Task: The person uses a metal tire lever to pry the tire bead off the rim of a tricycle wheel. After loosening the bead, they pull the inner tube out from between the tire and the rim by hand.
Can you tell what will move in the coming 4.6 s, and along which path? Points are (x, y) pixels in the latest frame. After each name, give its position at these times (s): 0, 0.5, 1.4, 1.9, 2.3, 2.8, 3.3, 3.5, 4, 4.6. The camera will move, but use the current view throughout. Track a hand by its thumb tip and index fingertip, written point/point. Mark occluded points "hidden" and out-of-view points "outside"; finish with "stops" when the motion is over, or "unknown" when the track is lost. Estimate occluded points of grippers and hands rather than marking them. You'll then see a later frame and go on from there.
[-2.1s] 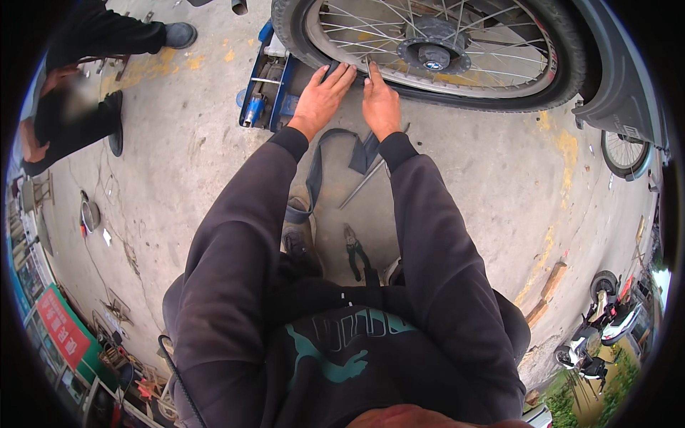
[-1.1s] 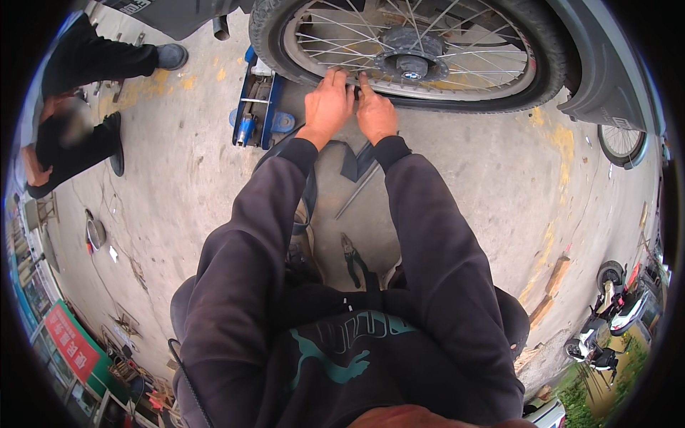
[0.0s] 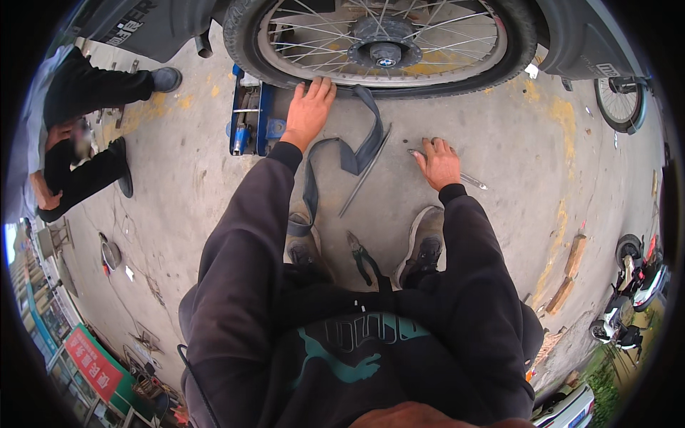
gray rubber inner tube: (345, 154) (345, 154) (345, 154) (344, 149) (343, 146) (347, 147) (349, 149) (353, 141) (348, 196) (348, 196)
left hand: (323, 101)/(333, 82) (335, 110)/(339, 97) (335, 111)/(341, 97) (341, 119)/(345, 103) (335, 109)/(345, 95) (337, 117)/(346, 97) (328, 124)/(334, 110) (327, 117)/(333, 106) (339, 123)/(344, 108) (327, 88)/(312, 92)
right hand: (416, 151)/(423, 132) (344, 113)/(345, 94) (345, 127)/(347, 95) (350, 119)/(352, 90) (347, 117)/(349, 95) (363, 119)/(359, 107) (392, 114)/(383, 101) (386, 154)/(372, 145) (363, 117)/(361, 110) (388, 124)/(388, 117)

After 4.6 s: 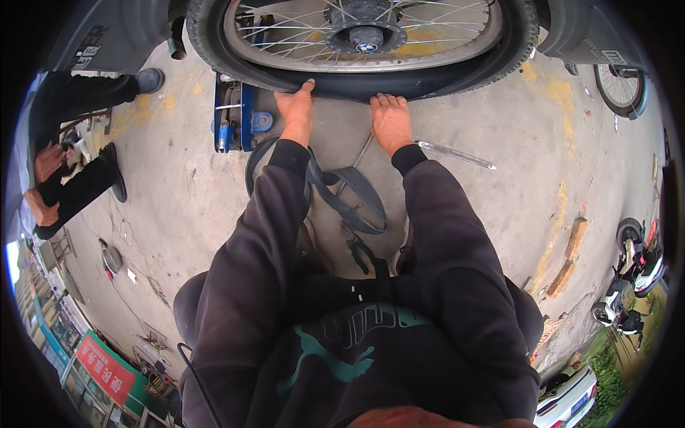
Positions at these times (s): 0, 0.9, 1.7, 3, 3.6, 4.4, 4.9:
left hand: (309, 77)/(294, 83) (296, 73)/(275, 69) (312, 71)/(307, 78) (301, 71)/(289, 69) (339, 98)/(337, 95) (324, 82)/(310, 83) (326, 103)/(319, 97)
right hand: (376, 109)/(375, 102) (389, 98)/(397, 87) (383, 104)/(386, 92) (373, 88)/(377, 84) (394, 97)/(403, 89) (400, 90)/(411, 82) (351, 106)/(356, 89)

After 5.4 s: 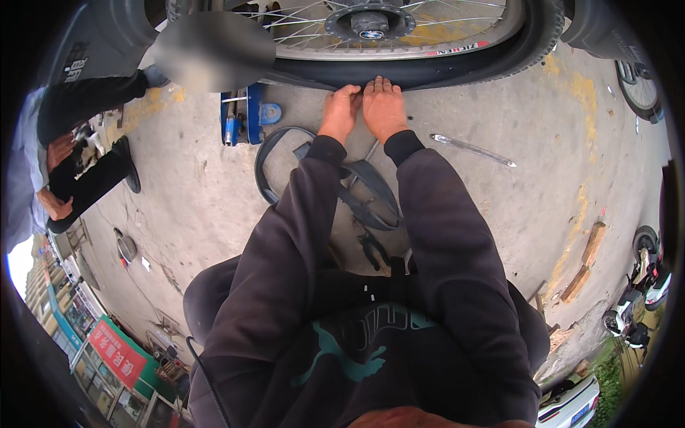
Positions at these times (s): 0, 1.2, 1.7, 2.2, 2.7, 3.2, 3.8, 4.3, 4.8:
spoked wheel with black tire: (369, 24) (374, 24) (371, 22) (376, 24) (372, 24) (379, 24) (370, 26) (375, 26) (383, 24)
left hand: (352, 86)/(350, 84) (351, 80)/(346, 78) (330, 84)/(322, 78) (348, 91)/(343, 84) (309, 62)/(296, 60) (326, 88)/(316, 84) (334, 76)/(322, 74) (338, 89)/(332, 86) (335, 70)/(325, 75)
right hand: (369, 97)/(374, 83) (369, 98)/(372, 83) (418, 91)/(423, 84) (371, 107)/(368, 84) (389, 102)/(389, 86) (359, 111)/(362, 84) (393, 99)/(398, 86) (353, 105)/(357, 79) (386, 102)/(385, 84)

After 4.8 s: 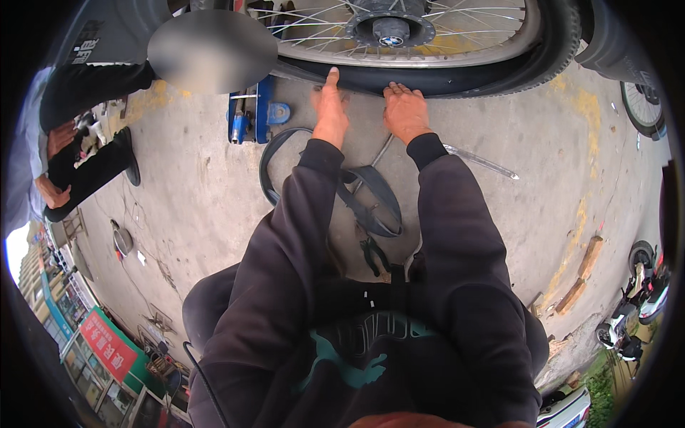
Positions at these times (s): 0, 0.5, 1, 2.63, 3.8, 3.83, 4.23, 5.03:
spoked wheel with black tire: (390, 29) (383, 29) (385, 29) (383, 26) (385, 25) (386, 24) (387, 21) outside
left hand: (339, 74)/(328, 79) (330, 90)/(320, 85) (336, 91)/(327, 84) (328, 92)/(313, 84) (310, 80)/(296, 68) (310, 82)/(296, 70) (321, 83)/(310, 73) unknown
right hand: (390, 108)/(389, 90) (377, 104)/(379, 100) (364, 107)/(353, 88) (351, 103)/(339, 86) (393, 99)/(394, 98) (386, 99)/(388, 98) (330, 107)/(330, 90) (549, 7)/outside

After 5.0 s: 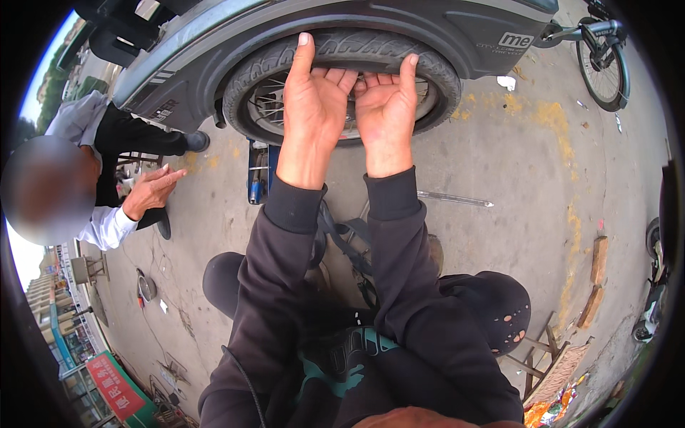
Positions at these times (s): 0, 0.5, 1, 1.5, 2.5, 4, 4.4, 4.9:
left hand: (300, 38)/(325, 39) (289, 62)/(298, 52) (249, 84)/(270, 73) (223, 102)/(249, 86) (230, 101)/(252, 82) (253, 105)/(272, 89) (290, 82)/(300, 67) (227, 103)/(246, 85)
right hand: (418, 55)/(388, 46) (441, 85)/(412, 64) (324, 85)/(310, 75) (433, 84)/(409, 63) (419, 82)/(389, 61) (417, 89)/(392, 71) (365, 84)/(344, 84) (422, 89)/(403, 72)

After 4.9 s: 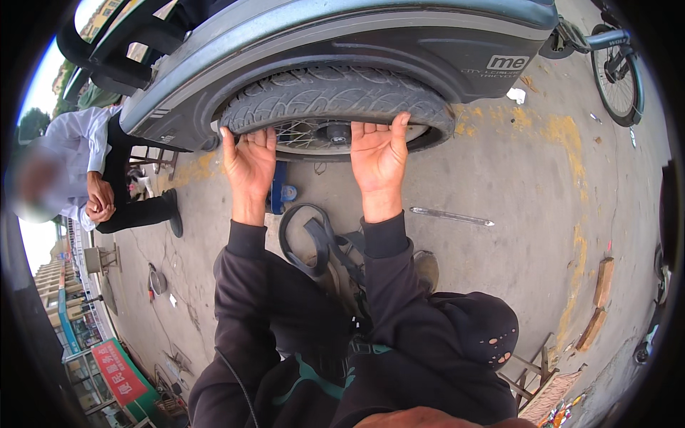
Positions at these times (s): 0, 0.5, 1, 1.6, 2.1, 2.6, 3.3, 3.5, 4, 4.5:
spoked wheel with black tire: (337, 120) (336, 117) (335, 119) (348, 113) (336, 120) (327, 127) (327, 126) (329, 127) (325, 129) (327, 136)
left hand: (226, 129)/(244, 109) (237, 126)/(254, 107) (221, 132)/(239, 116) (246, 117)/(262, 99) (219, 127)/(237, 112) (283, 116)/(291, 108) (343, 119)/(348, 112) (349, 197)/(348, 186) (282, 103)/(293, 100) (309, 191)/(313, 182)
right hand: (409, 116)/(392, 97) (281, 128)/(277, 125) (392, 115)/(374, 107) (332, 109)/(321, 109) (398, 120)/(385, 106) (422, 115)/(407, 100) (422, 105)/(404, 91) (432, 103)/(413, 91) (440, 108)/(420, 94) (339, 91)/(333, 99)

